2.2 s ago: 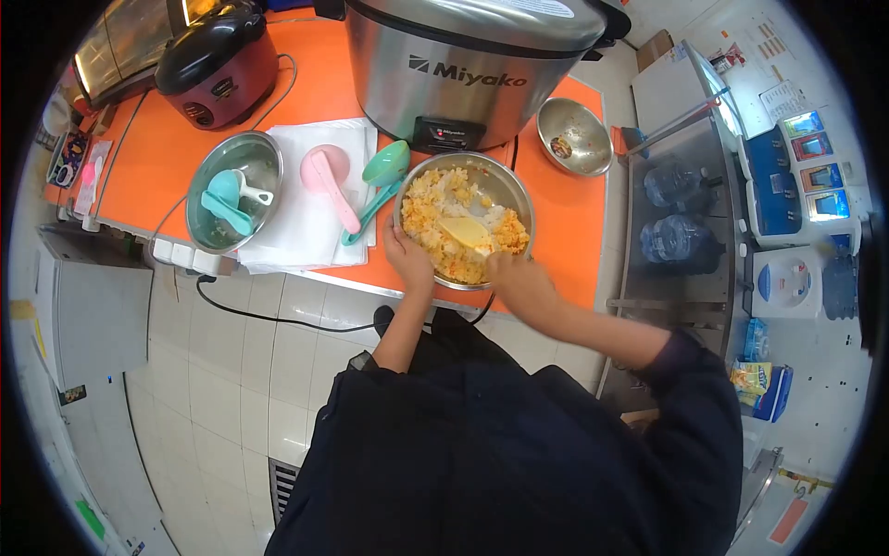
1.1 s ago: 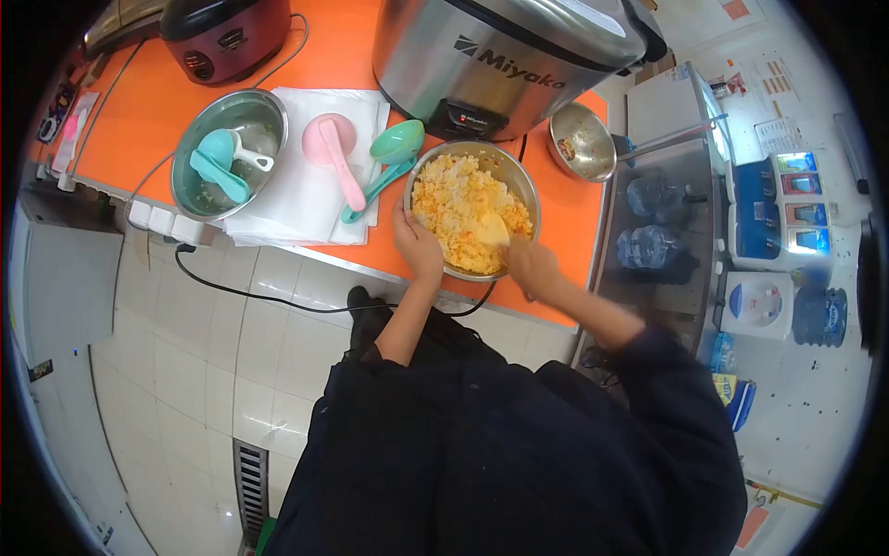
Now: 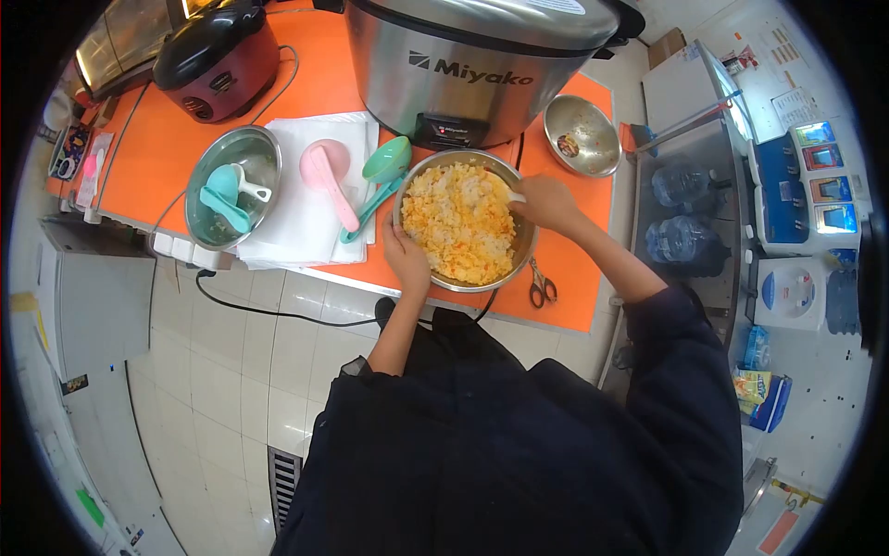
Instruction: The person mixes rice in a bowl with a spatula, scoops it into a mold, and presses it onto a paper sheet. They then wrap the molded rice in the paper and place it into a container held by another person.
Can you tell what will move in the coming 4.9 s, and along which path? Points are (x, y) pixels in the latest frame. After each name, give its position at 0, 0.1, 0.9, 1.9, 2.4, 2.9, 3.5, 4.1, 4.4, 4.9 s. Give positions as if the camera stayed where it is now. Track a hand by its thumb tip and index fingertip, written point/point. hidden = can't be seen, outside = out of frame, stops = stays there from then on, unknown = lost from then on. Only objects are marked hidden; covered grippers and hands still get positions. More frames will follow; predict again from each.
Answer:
pale yellow rice spatula: (506, 195) (478, 186) (515, 212) (498, 256) (501, 259) (494, 257) (491, 245) (480, 213) (481, 227) (499, 225)
right hand: (514, 205)/(524, 202) (495, 213)/(500, 211) (548, 232)/(553, 234) (518, 290)/(522, 292) (518, 282)/(528, 265) (506, 274)/(519, 279) (502, 248)/(521, 249) (484, 222)/(502, 227) (490, 234)/(507, 238) (502, 230)/(525, 225)

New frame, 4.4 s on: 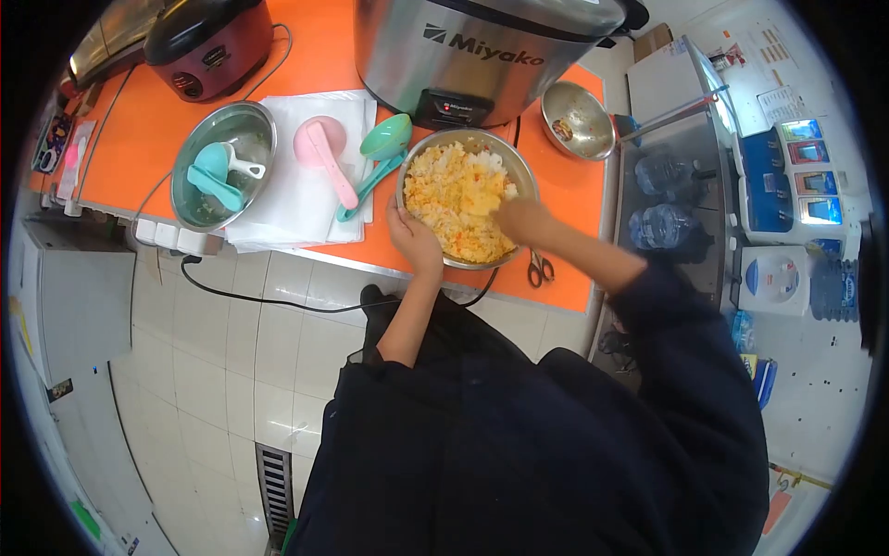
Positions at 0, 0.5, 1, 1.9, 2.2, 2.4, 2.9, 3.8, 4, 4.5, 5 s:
pale yellow rice spatula: (483, 206) (502, 203) (509, 168) (502, 232) (483, 196) (493, 222) (487, 223) (503, 205) (506, 204) (492, 192) (488, 198)
right hand: (492, 212)/(508, 217) (507, 208)/(527, 203) (521, 178)/(530, 167) (514, 251)/(531, 248) (498, 212)/(506, 204) (507, 234)/(523, 234) (499, 235)/(508, 245) (508, 225)/(520, 219) (520, 210)/(531, 217) (501, 204)/(509, 207) (491, 214)/(502, 207)

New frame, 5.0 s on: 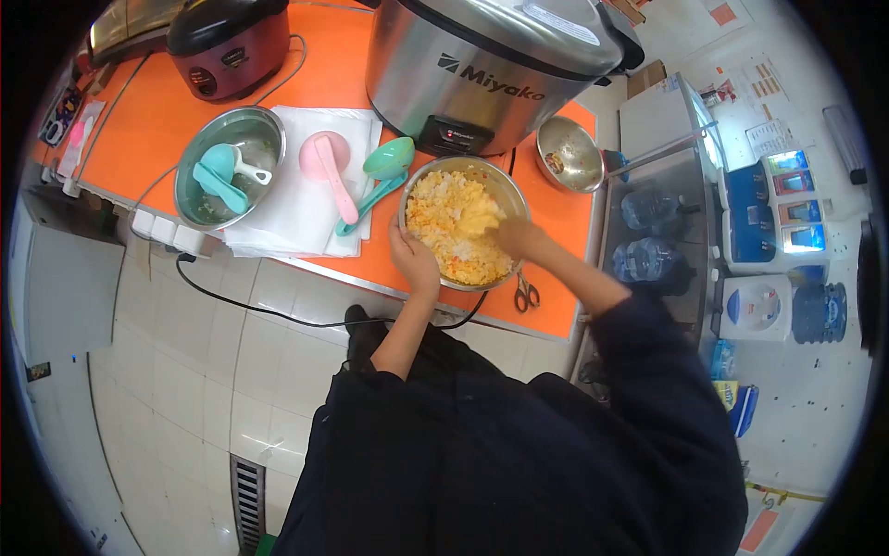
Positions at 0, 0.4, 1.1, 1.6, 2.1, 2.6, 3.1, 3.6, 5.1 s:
pale yellow rice spatula: (482, 224) (497, 217) (491, 230) (477, 226) (504, 232) (518, 241) (511, 253) (498, 211) (500, 221)
right hand: (485, 240)/(494, 234) (507, 219)/(528, 229) (498, 239)/(506, 244) (482, 230)/(497, 242) (511, 235)/(531, 226) (524, 248)/(525, 231) (518, 257)/(520, 256) (509, 204)/(527, 204) (526, 219)/(541, 239)

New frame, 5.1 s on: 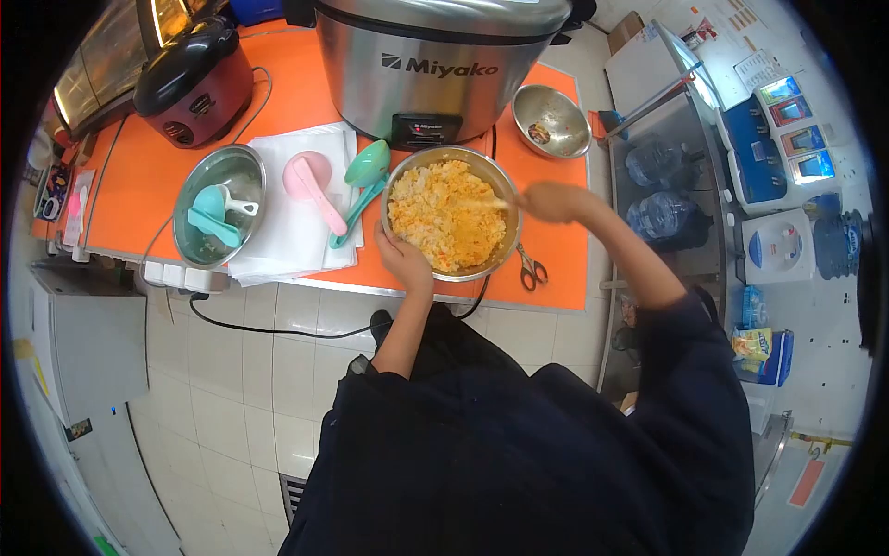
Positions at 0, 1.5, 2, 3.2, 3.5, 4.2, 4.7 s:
pale yellow rice spatula: (482, 204) (473, 189) (497, 199) (487, 243) (486, 207) (436, 266) (450, 232)
left hand: (390, 231)/(382, 217) (392, 226)/(381, 209) (390, 229)/(382, 211) (387, 229)/(381, 215) (383, 227)/(380, 212) (390, 235)/(397, 237) (386, 236)/(391, 241)
right hand: (507, 197)/(529, 214) (502, 211)/(501, 197) (533, 233)/(528, 222) (498, 253)/(518, 261) (500, 201)/(512, 199) (449, 272)/(465, 284) (474, 233)/(484, 242)

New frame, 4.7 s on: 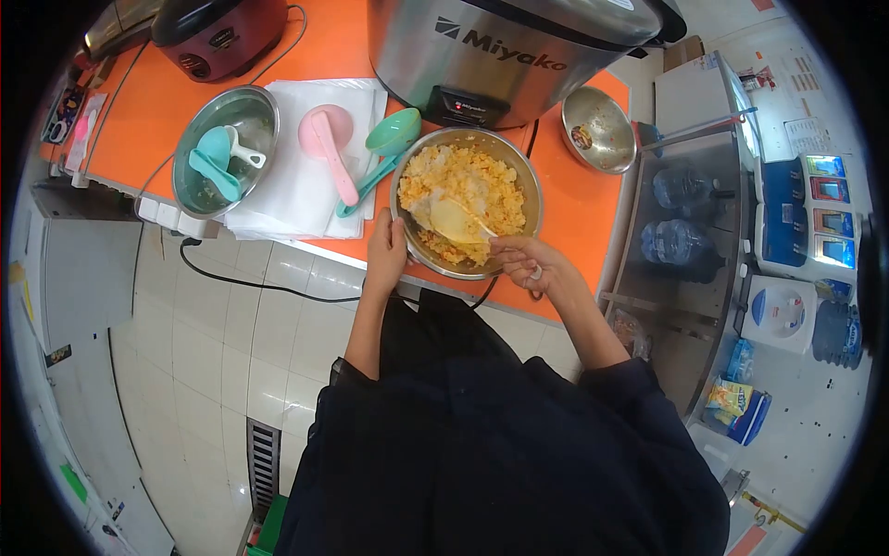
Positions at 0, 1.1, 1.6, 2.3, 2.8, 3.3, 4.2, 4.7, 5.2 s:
pale yellow rice spatula: (469, 228) (481, 232) (480, 191) (487, 233) (495, 261) (468, 242) (518, 186) (478, 245) (479, 222)
left hand: (400, 218)/(403, 223) (395, 212)/(394, 206) (395, 213)/(397, 207) (394, 211)/(396, 207) (401, 216)/(412, 218) (401, 214)/(410, 209) (393, 202)/(397, 204) stops
right hand: (494, 234)/(503, 247) (489, 250)/(501, 262) (490, 202)/(506, 217) (498, 248)/(509, 262) (509, 254)/(527, 256) (478, 254)/(490, 266) (532, 206)/(540, 214) (490, 255)/(513, 256) (483, 226)/(498, 249)

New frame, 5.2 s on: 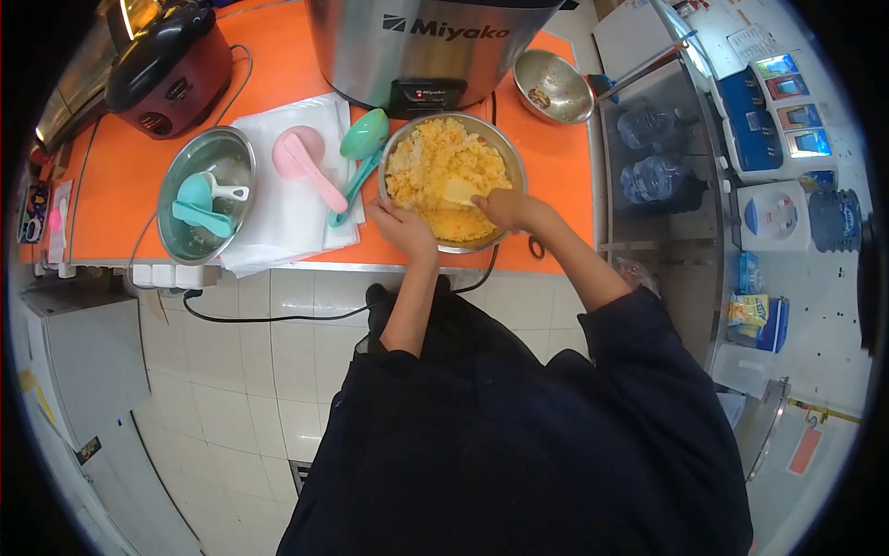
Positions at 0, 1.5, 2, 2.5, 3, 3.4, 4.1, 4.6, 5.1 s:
pale yellow rice spatula: (467, 196) (515, 249) (459, 262) (476, 221) (497, 202) (506, 195) (488, 210) (509, 215) (475, 254)
steel bowl of yellow rice: (453, 182) (476, 204) stops
left hand: (385, 201)/(388, 199) (416, 248)/(424, 250) (415, 233)/(423, 232) (417, 237)/(424, 237) (417, 237)/(423, 241) (410, 207)/(411, 211) stops
right hand: (472, 198)/(492, 217) (538, 240)/(553, 251) (474, 268)/(482, 280) (496, 223)/(498, 244) (523, 214)/(521, 227) (516, 215)/(529, 226) (491, 212)/(512, 218) (523, 214)/(543, 211) (473, 261)/(492, 269)

